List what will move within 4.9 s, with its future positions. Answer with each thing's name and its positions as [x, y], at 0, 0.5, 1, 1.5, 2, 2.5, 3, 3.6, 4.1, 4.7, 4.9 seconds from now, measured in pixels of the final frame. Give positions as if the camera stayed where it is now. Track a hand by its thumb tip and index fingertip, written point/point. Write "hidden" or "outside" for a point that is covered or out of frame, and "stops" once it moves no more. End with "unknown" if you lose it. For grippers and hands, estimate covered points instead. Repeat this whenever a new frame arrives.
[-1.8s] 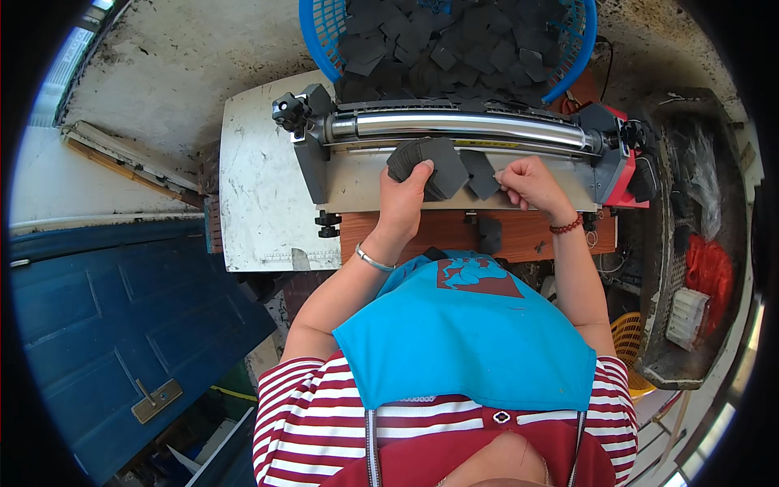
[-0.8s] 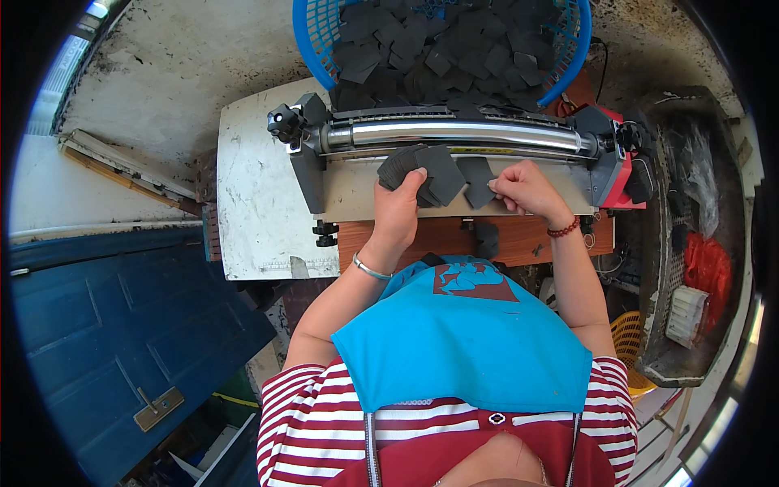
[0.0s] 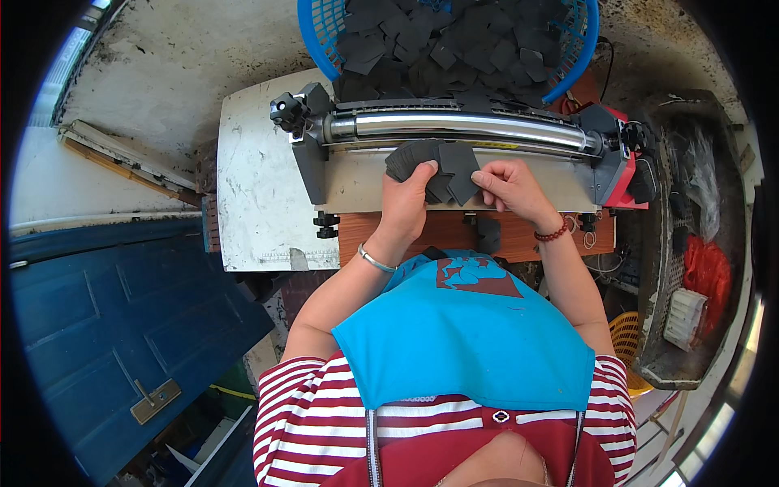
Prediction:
stack of black cut pieces: [421, 164] [413, 167] [415, 164] [432, 166] [423, 166] [429, 163] [431, 164] [432, 163] [438, 165] [445, 166] [446, 169]
left hand: [432, 164]/[433, 151] [411, 162]/[412, 148] [423, 161]/[425, 149] [441, 163]/[444, 155] [424, 164]/[430, 155] [434, 163]/[438, 152] [441, 161]/[444, 153] [445, 159]/[447, 152] [441, 158]/[449, 155] [456, 162]/[464, 155] [456, 165]/[463, 158]
right hand: [473, 176]/[479, 193] [481, 174]/[494, 193] [479, 179]/[490, 198] [464, 176]/[472, 194] [489, 170]/[501, 190] [466, 177]/[475, 196] [469, 167]/[479, 189] [467, 171]/[476, 193] [463, 180]/[471, 199] [466, 172]/[473, 185] [466, 176]/[467, 185]

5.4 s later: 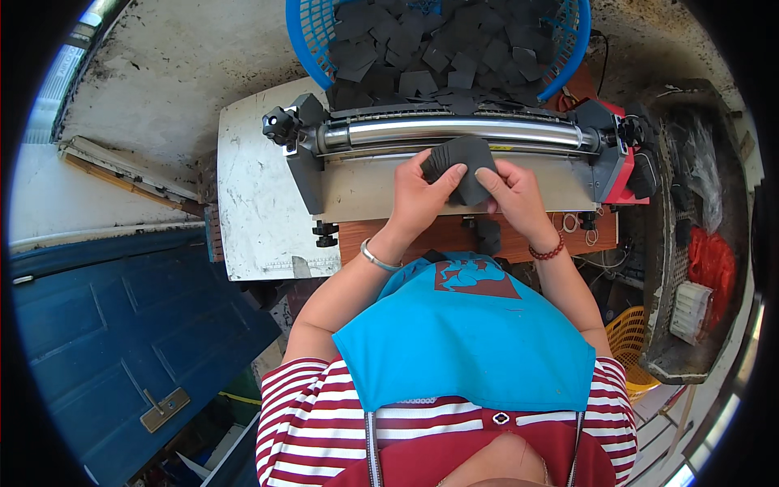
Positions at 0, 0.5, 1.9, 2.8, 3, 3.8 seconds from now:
stack of black cut pieces: [460, 166] [460, 169] [436, 168] [438, 175] [417, 168] [437, 170]
left hand: [460, 170]/[457, 162] [443, 166]/[456, 172] [418, 165]/[433, 170] [424, 167]/[429, 173] [408, 164]/[412, 166] [417, 166]/[429, 175]
right hand: [480, 174]/[477, 188] [481, 176]/[479, 195] [476, 159]/[483, 184] [476, 175]/[486, 196] [482, 180]/[496, 200] [465, 168]/[474, 186]

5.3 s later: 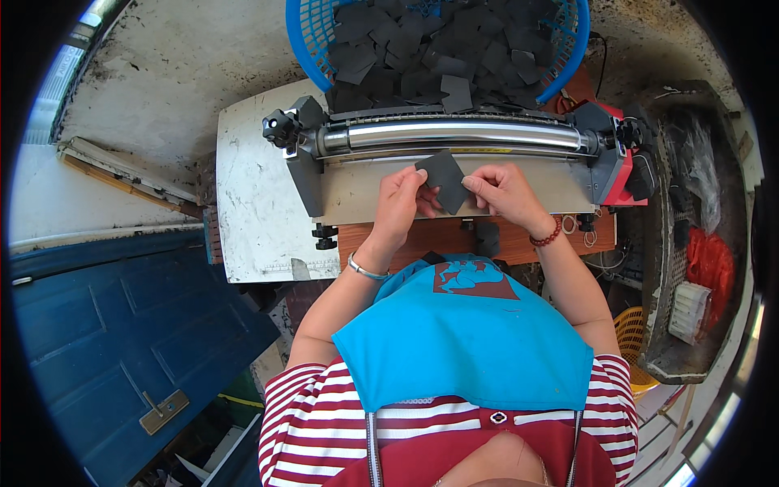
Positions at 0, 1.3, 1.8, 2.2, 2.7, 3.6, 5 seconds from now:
stack of black cut pieces: [487, 239] [487, 239] [487, 239] [480, 239] [476, 239] [497, 239] [502, 252]
left hand: [421, 172]/[433, 183] [433, 187]/[451, 186] [465, 265]/[471, 262] [474, 261]/[469, 246] [473, 258]/[468, 247] [455, 253]/[458, 246] [498, 259]/[497, 244]
right hand: [466, 180]/[470, 195] [484, 166]/[489, 181] [497, 251]/[503, 250] [482, 248]/[496, 237] [476, 249]/[483, 245] [497, 260]/[498, 245] [527, 282]/[523, 275]

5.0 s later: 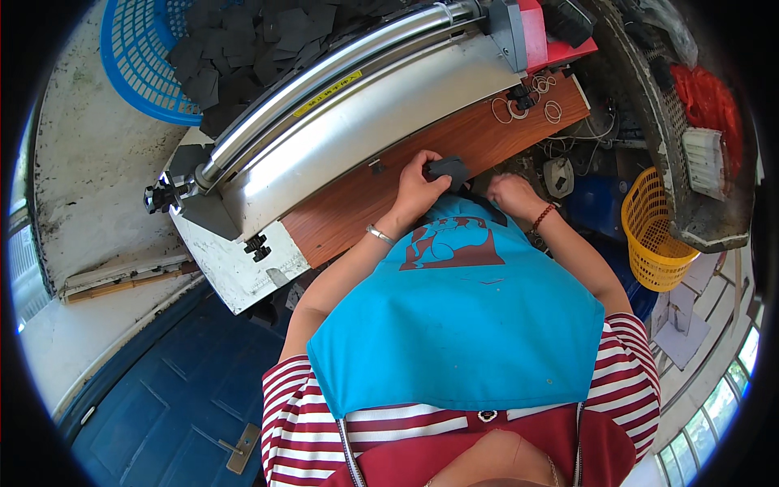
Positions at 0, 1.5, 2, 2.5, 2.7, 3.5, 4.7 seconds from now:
stack of black cut pieces: [447, 172] [462, 167] [451, 151] [431, 144] [431, 133] [361, 136] [289, 155]
left hand: [446, 180]/[439, 165] [452, 173]/[447, 155] [452, 146]/[447, 143] [444, 139]/[459, 126] [434, 135]/[432, 117] [349, 129]/[353, 117] [285, 155]/[285, 141]
right hand: [501, 187]/[494, 182] [466, 171]/[461, 161] [470, 158]/[456, 157] [460, 149]/[443, 156] [438, 148]/[434, 140] [413, 113]/[403, 138] [332, 134]/[358, 145]

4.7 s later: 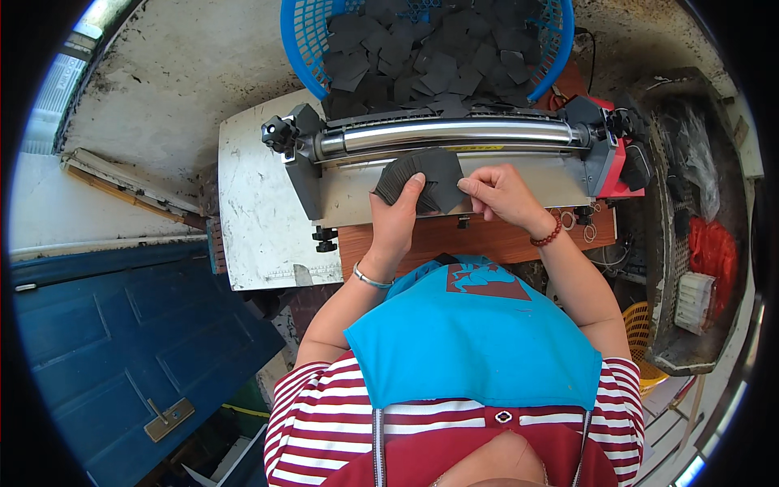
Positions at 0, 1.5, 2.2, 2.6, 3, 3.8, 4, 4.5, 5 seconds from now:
stack of black cut pieces: [420, 178] [405, 173] [419, 173] [411, 172] [405, 171] [404, 170] [416, 175] [398, 176] [389, 178]
left hand: [418, 175]/[420, 164] [407, 172]/[412, 163] [424, 170]/[427, 161] [419, 170]/[424, 160] [411, 170]/[414, 159] [411, 169]/[414, 158] [422, 171]/[425, 163] [399, 173]/[404, 165] [389, 175]/[395, 168]
right hand: [461, 181]/[471, 200] [480, 179]/[493, 196] [469, 163]/[479, 181] [468, 177]/[476, 191] [476, 178]/[487, 195] [457, 161]/[469, 180] [451, 167]/[460, 184] [451, 173]/[457, 189] [426, 180]/[440, 195]

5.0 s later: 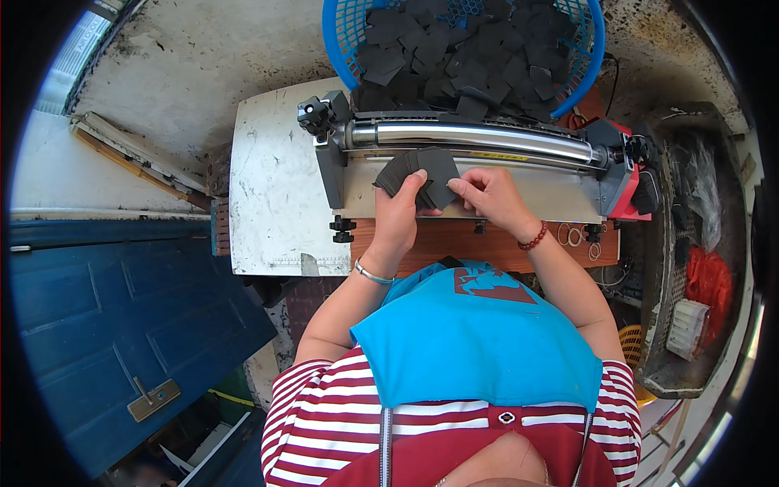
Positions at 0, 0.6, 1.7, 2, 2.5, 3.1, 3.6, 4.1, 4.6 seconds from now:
stack of black cut pieces: [416, 175] [411, 176] [392, 176] [390, 177] [390, 187] [396, 185] [416, 183] [414, 182] [425, 182]
left hand: [418, 172]/[424, 166] [416, 173]/[420, 165] [408, 172]/[415, 167] [404, 175]/[409, 165] [405, 187]/[414, 178] [412, 188]/[420, 176] [432, 185]/[436, 178] [430, 182]/[436, 178] [422, 177]/[433, 176]
right hand: [452, 181]/[463, 198] [448, 182]/[457, 201] [456, 191]/[463, 209] [459, 189]/[466, 208] [459, 195]/[465, 215] [457, 188]/[465, 208] [453, 178]/[457, 198] [466, 169]/[473, 189] [450, 195]/[450, 208]

